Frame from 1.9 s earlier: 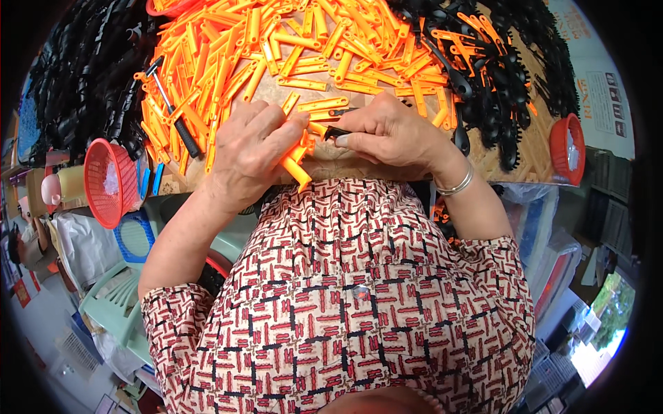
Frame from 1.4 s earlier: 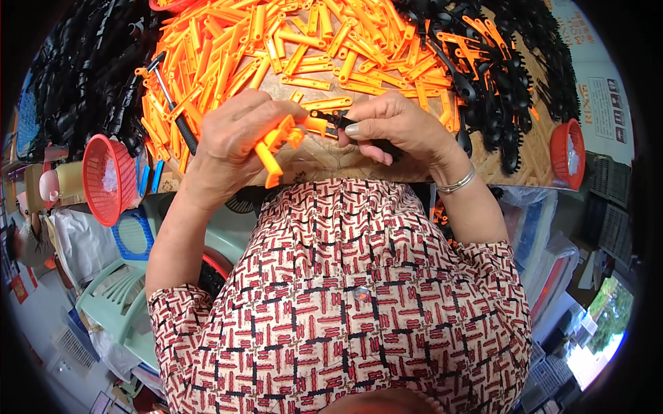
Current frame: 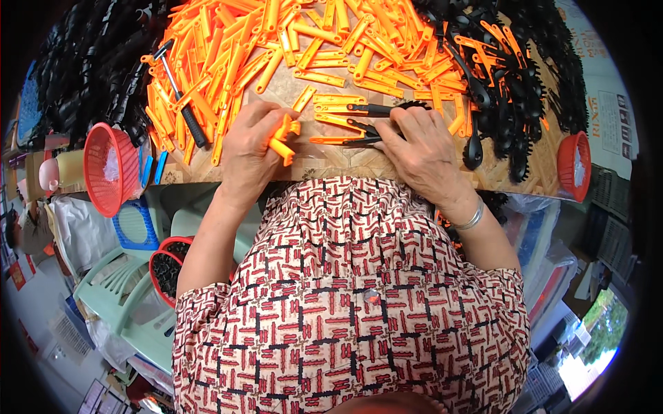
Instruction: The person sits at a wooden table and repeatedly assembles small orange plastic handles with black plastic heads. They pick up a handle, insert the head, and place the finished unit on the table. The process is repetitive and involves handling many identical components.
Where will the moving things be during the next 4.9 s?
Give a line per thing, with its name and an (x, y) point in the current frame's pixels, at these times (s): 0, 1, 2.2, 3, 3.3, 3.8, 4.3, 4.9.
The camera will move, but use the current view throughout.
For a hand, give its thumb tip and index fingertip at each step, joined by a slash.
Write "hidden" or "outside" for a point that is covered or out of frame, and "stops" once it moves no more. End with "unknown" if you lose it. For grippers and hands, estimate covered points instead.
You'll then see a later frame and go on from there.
bunch of orange plastic handles: (283, 140) (296, 94) (270, 52) (301, 49) (319, 55) (303, 38) (285, 31) (298, 50)
black toothed plastic head: (371, 140) (429, 162) stops
black toothed plastic head: hidden hidden hidden hidden hidden (388, 27) (346, 7) (385, 64)
left hand: (288, 134)/(293, 116) (310, 84)/(313, 64) (293, 42)/(297, 42) (331, 48)/(332, 46) (348, 56)/(346, 56) (331, 40)/(331, 38) (315, 24)/(318, 27) (328, 42)/(334, 44)
right hand: (385, 148)/(383, 121) (380, 49)/(388, 47) (334, 22)/(327, 9) outside outside outside (355, 19)/(364, 8) (359, 36)/(356, 44)

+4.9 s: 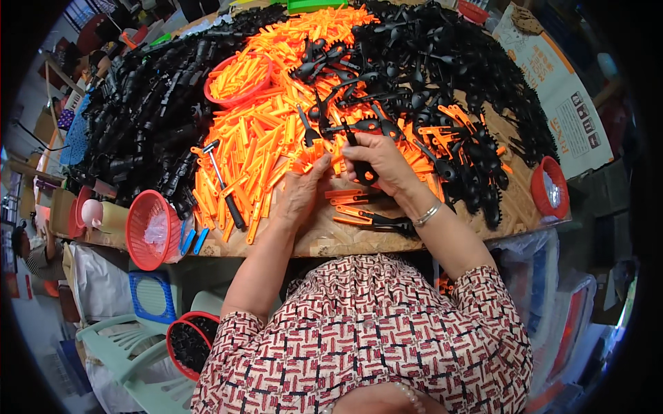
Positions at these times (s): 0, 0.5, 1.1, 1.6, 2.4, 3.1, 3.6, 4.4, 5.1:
bunch of orange plastic handles: (306, 160) (295, 188) (321, 220) (318, 220) (313, 221) (323, 231) (326, 220) (274, 184) (296, 186)
black toothed plastic head: (359, 164) (374, 183) (367, 206) (367, 211) (357, 216) (361, 220) (370, 217) (391, 224) hidden
black toothed plastic head: (309, 130) (309, 130) (309, 130) (309, 130) (309, 130) (309, 130) (309, 130) (303, 125) (338, 160)
left hand: (325, 153)/(329, 154) (321, 192)/(321, 184) (335, 211)/(340, 193) (332, 214)/(335, 200) (324, 219)/(325, 203) (330, 222)/(336, 206) (339, 224)/(339, 207) (284, 180)/(292, 185) (311, 179)/(314, 179)
right hand: (343, 147)/(342, 153) (368, 180)/(358, 188) (372, 210)/(364, 215) (366, 213)/(361, 222) (356, 218)/(357, 231) (359, 223)/(359, 237) (374, 218)/(383, 217) (301, 119)/(309, 121) (324, 170)/(322, 165)

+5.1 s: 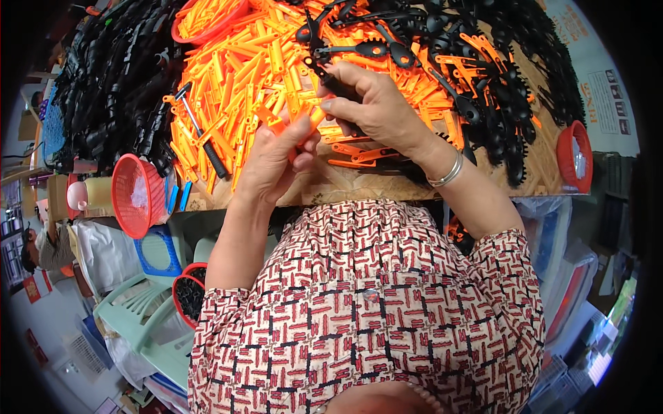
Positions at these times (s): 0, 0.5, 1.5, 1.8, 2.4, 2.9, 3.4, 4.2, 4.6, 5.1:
bunch of orange plastic handles: (287, 122) (283, 146) (311, 159) (314, 161) (278, 119) (279, 116) (276, 120) (296, 135) (302, 137) (312, 145)
black toothed plastic head: (338, 89) (357, 133) (352, 144) (379, 157) hidden hidden hidden hidden hidden hidden
black toothed plastic head: (362, 49) (362, 49) (362, 49) (362, 49) (341, 49) (364, 69) (361, 112) (346, 136) (347, 139) (347, 146)
left hand: (305, 112)/(309, 111) (305, 139)/(304, 119) (310, 152)/(318, 129) (337, 151)/(346, 129) (296, 117)/(310, 110) (294, 115)/(300, 118) (298, 121)/(303, 107) (310, 137)/(309, 119) (318, 137)/(314, 122) (314, 147)/(315, 138)
right hand: (321, 101)/(318, 95) (347, 129)/(332, 134) (354, 154)/(362, 153) (382, 159)/(381, 154) (350, 47)/(355, 40) (350, 56)/(349, 54) (353, 111)/(345, 107) (346, 146)/(341, 135) (345, 148)/(343, 144) (359, 151)/(366, 148)

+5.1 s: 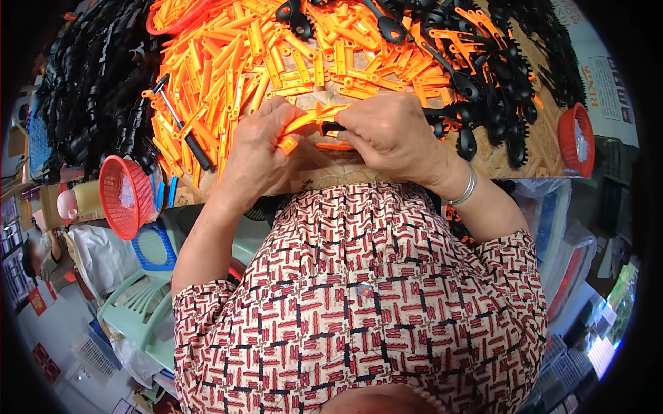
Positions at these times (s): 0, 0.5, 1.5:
bunch of orange plastic handles: (298, 128) (312, 137) (284, 107)
left hand: (301, 131)/(301, 121) (311, 135)/(310, 123) (286, 101)/(305, 108)
right hand: (348, 133)/(356, 129) (334, 142)/(355, 132) (384, 30)/(394, 19)

